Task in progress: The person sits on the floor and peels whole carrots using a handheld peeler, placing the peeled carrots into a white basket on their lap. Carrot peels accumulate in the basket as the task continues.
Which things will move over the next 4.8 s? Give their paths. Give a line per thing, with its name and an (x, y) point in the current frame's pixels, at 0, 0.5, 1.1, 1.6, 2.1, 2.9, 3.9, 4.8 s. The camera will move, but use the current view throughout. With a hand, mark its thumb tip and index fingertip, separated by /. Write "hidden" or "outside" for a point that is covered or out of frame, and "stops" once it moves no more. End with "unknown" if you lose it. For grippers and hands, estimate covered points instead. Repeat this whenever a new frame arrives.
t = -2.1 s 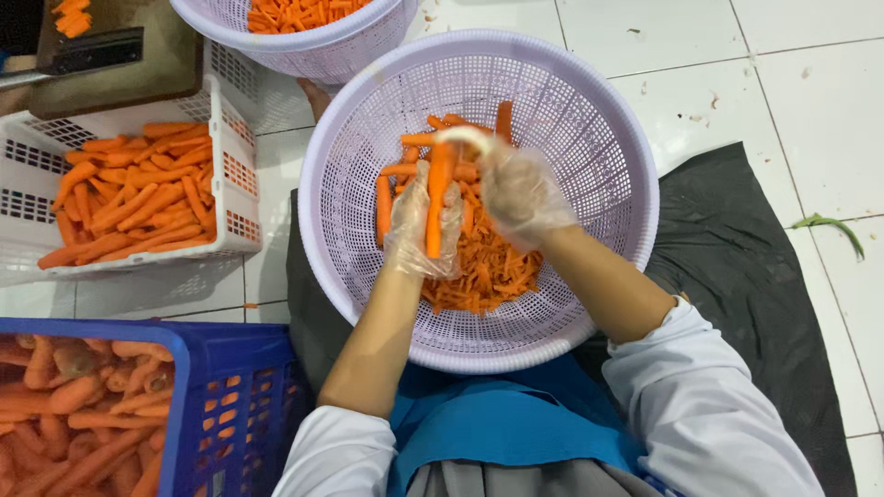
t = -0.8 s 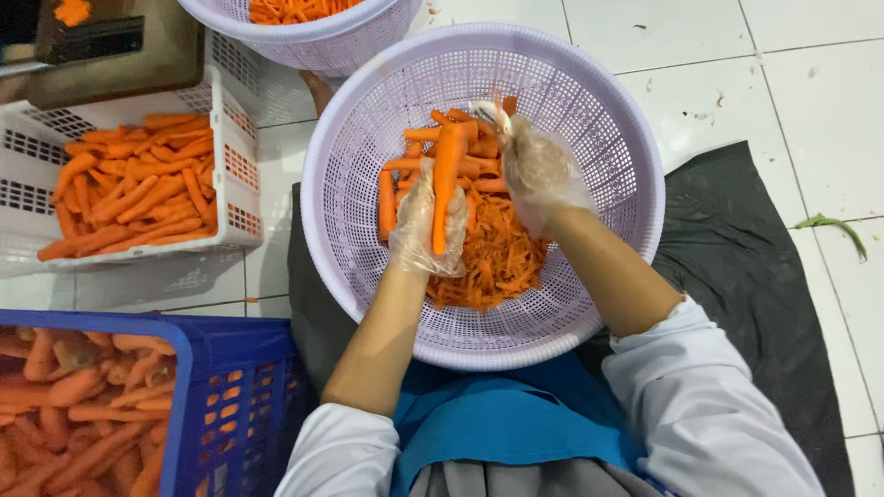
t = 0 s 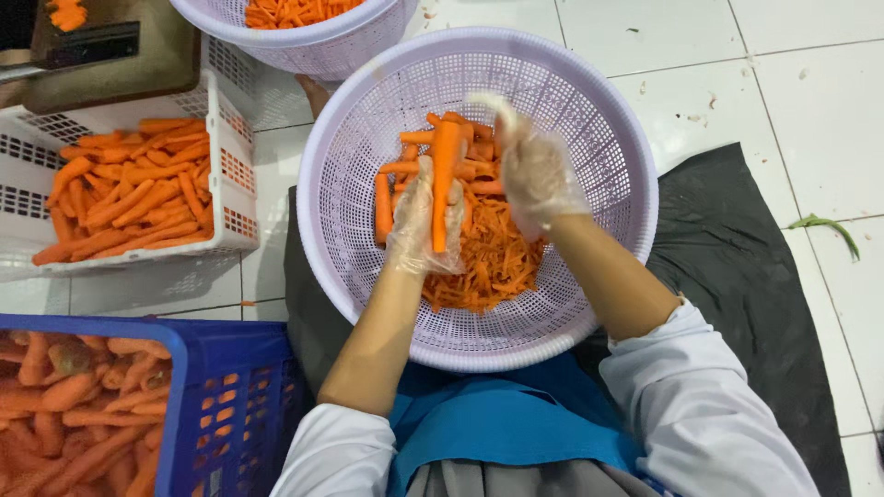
white handheld peeler: (495, 106) (503, 110) (522, 94) (462, 140) (467, 137) (521, 105) (534, 82) (476, 134)
tapered carrot: (442, 184) (451, 188) (461, 194) (451, 183) (450, 183) (355, 159) hidden hidden
long carrot: hidden hidden (422, 171) (422, 171) (422, 171) (422, 171) (442, 173) (470, 151)
left hand: (421, 159)/(461, 151) (427, 168)/(463, 182) (454, 173)/(479, 174) (468, 189)/(455, 155) (466, 191)/(459, 158) (351, 152)/(361, 161) (453, 166)/(445, 169) (439, 149)/(450, 143)
right hand: (507, 139)/(497, 143) (506, 132)/(512, 149) (517, 130)/(519, 142) (486, 160)/(501, 171) (487, 162)/(490, 162) (508, 134)/(511, 141) (526, 104)/(523, 106) (501, 149)/(494, 162)

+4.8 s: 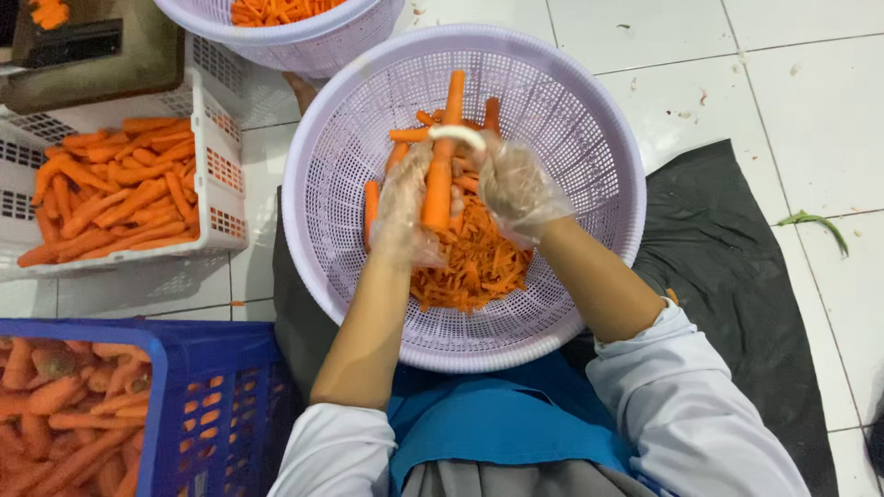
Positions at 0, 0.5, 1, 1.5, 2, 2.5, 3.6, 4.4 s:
white handheld peeler: (459, 135) (462, 132) (423, 181) (448, 148) (464, 133) (426, 174) (477, 129) (469, 118)
long carrot: (445, 155) (437, 209) (421, 204) (419, 213) (439, 222) (418, 215) (435, 220) (421, 217)
left hand: (421, 151)/(433, 145) (424, 200)/(442, 193) (412, 189)/(433, 185) (412, 191)/(430, 195) (437, 210)/(453, 215) (412, 193)/(430, 190) (422, 202)/(453, 193) (407, 186)/(433, 192)
right hand: (483, 150)/(477, 163) (479, 147)/(489, 156) (426, 173)/(429, 153) (471, 163)/(459, 168) (477, 153)/(480, 157) (448, 185)/(468, 186) (490, 156)/(495, 168) (491, 161)/(499, 140)

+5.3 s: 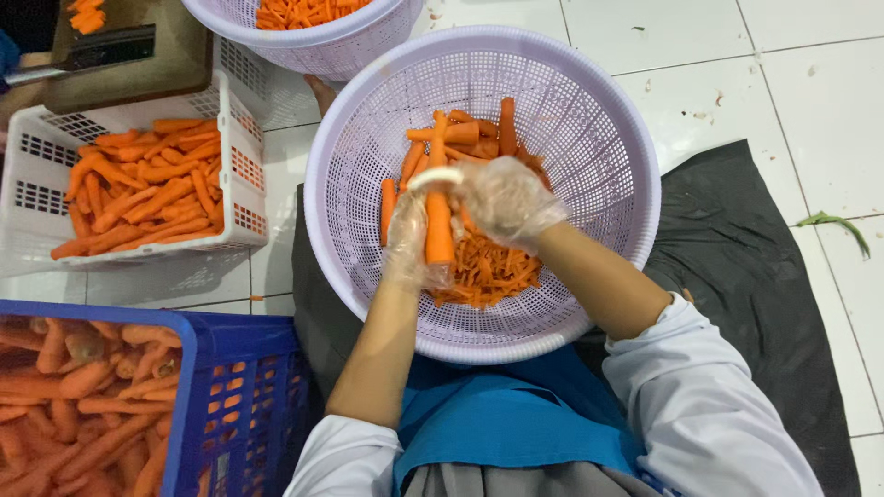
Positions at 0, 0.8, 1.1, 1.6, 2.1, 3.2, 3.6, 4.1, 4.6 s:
white handheld peeler: (438, 177) (458, 149) (493, 118) (520, 107) (543, 89) (518, 100) (440, 165) (468, 138) (464, 132)
long carrot: (438, 193) (434, 211) (450, 212) (449, 210) (475, 180) (462, 180) (439, 178) (433, 181) (445, 196)
left hand: (413, 179)/(448, 176) (421, 183)/(445, 182) (432, 191)/(463, 191) (449, 193)/(456, 190) (452, 202)/(456, 170) (439, 192)/(469, 197) (426, 189)/(447, 190) (417, 184)/(443, 185) (428, 191)/(466, 186)
right hand: (453, 183)/(457, 178) (467, 145)/(467, 142) (502, 136)/(515, 144) (500, 130)/(495, 142) (501, 125)/(498, 128) (515, 113)/(522, 128) (463, 172)/(479, 176) (484, 156)/(489, 161) (479, 152)/(490, 148)

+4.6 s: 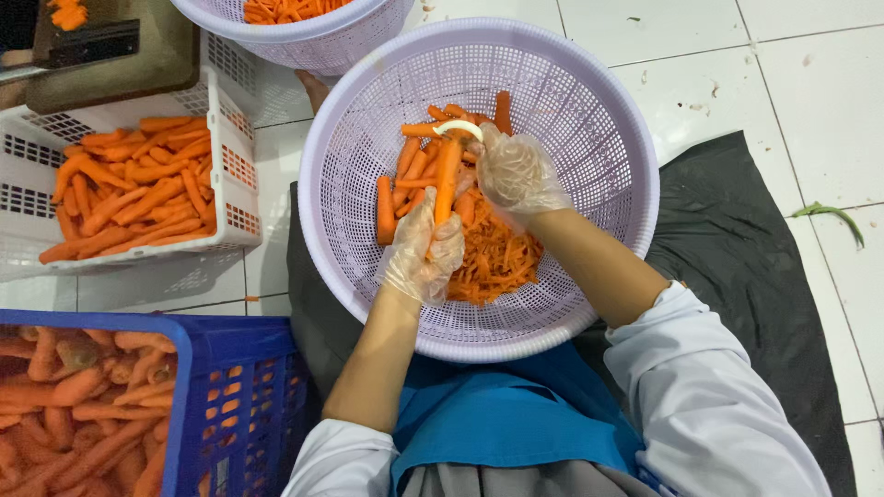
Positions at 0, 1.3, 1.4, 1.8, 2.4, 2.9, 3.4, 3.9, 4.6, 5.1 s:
white handheld peeler: (461, 128) (425, 184) (433, 166) (456, 132) (425, 187) (520, 84) (446, 150) (427, 191) (427, 181) (463, 128)
long carrot: (443, 193) (433, 176) (436, 179) (443, 189) (434, 178) (457, 191) (439, 185) (433, 179) (432, 178) (444, 194)
left hand: (426, 188)/(465, 182) (421, 181)/(448, 198) (418, 187)/(443, 212) (423, 192)/(452, 197) (409, 184)/(442, 196) (436, 195)/(468, 203) (423, 178)/(448, 213) (410, 189)/(437, 193) (411, 189)/(443, 200) (425, 191)/(460, 190)
right hand: (477, 148)/(488, 143) (445, 187)/(452, 184) (458, 175)/(477, 173) (469, 148)/(484, 151) (446, 191)/(449, 180) (520, 102)/(517, 122) (467, 165)/(486, 165) (454, 187)/(433, 182) (441, 185)/(453, 182) (478, 144)/(478, 123)

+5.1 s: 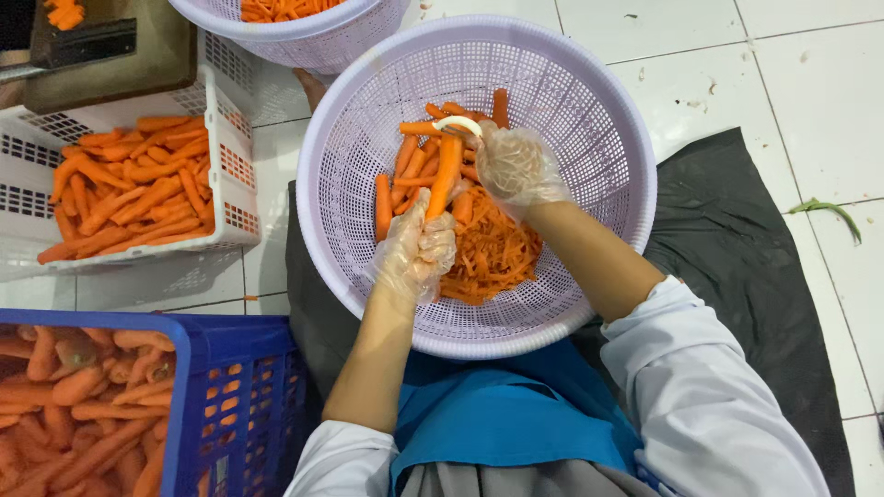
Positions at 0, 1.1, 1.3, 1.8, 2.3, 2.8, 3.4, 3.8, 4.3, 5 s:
white handheld peeler: (460, 124) (425, 186) (447, 144) (426, 183) (425, 187) (420, 195) (465, 121) (437, 162) (479, 118) (414, 200)
long carrot: (442, 191) (430, 190) (433, 203) (422, 187) (429, 193) (429, 199) (445, 204) (427, 198) (451, 208) (423, 197)
left hand: (423, 188)/(458, 187) (411, 191)/(438, 187) (413, 187)/(430, 220) (399, 183)/(429, 176) (407, 189)/(439, 191) (410, 186)/(441, 200) (423, 193)/(461, 194) (410, 181)/(441, 182) (434, 199)/(470, 195) (404, 186)/(436, 190)
right hand: (475, 141)/(475, 119) (428, 187)/(408, 164) (467, 159)/(488, 155) (446, 192)/(445, 193) (446, 198)/(453, 194) (442, 198)/(447, 194) (477, 150)/(491, 145) (463, 168)/(459, 162) (495, 135)/(509, 142) (434, 210)/(450, 206)

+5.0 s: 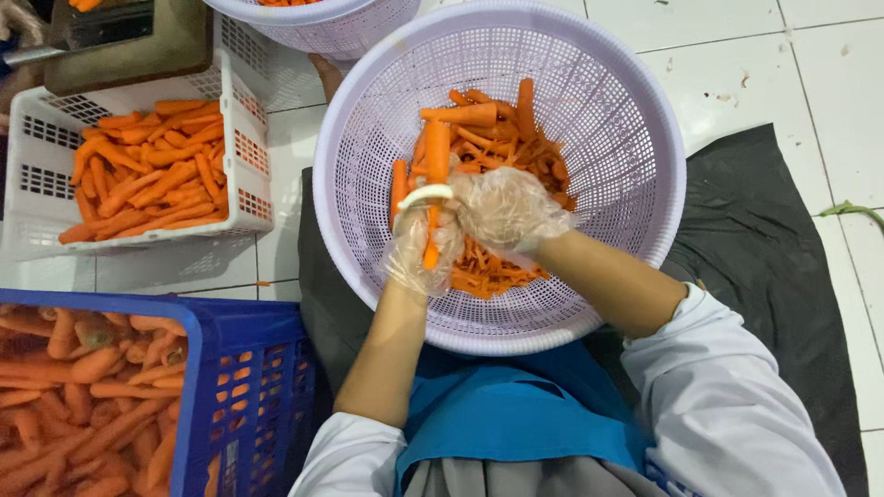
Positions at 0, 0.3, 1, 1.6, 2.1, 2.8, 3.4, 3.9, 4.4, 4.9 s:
white handheld peeler: (427, 193) (495, 107) (502, 109) (459, 188) (470, 163) (533, 105) (533, 106) (550, 111) (542, 117) (544, 102)
long carrot: (435, 191) (455, 198) (450, 191) (461, 188) (464, 190) (463, 203) (475, 208) (71, 84) (139, 148) (139, 148)
short thick carrot: (460, 115) (460, 115) (460, 115) (460, 115) (460, 115) (460, 115) (460, 115) (460, 115) (458, 104) (477, 122)
left hand: (416, 179)/(449, 183) (432, 186)/(477, 178) (434, 182)/(455, 179) (438, 189)/(457, 176) (450, 193)/(457, 173) (446, 202)/(458, 208) (466, 207)/(489, 212) (85, 92)/(88, 70) (487, 81)/(469, 64) (472, 114)/(470, 115)
right hand: (447, 204)/(463, 200) (503, 128)/(517, 142) (499, 152)/(503, 142) (481, 195)/(489, 195) (496, 180)/(503, 176) (529, 124)/(522, 136) (506, 143)/(508, 141) (521, 143)/(526, 144) (549, 144)/(547, 101) (556, 110)/(547, 99)

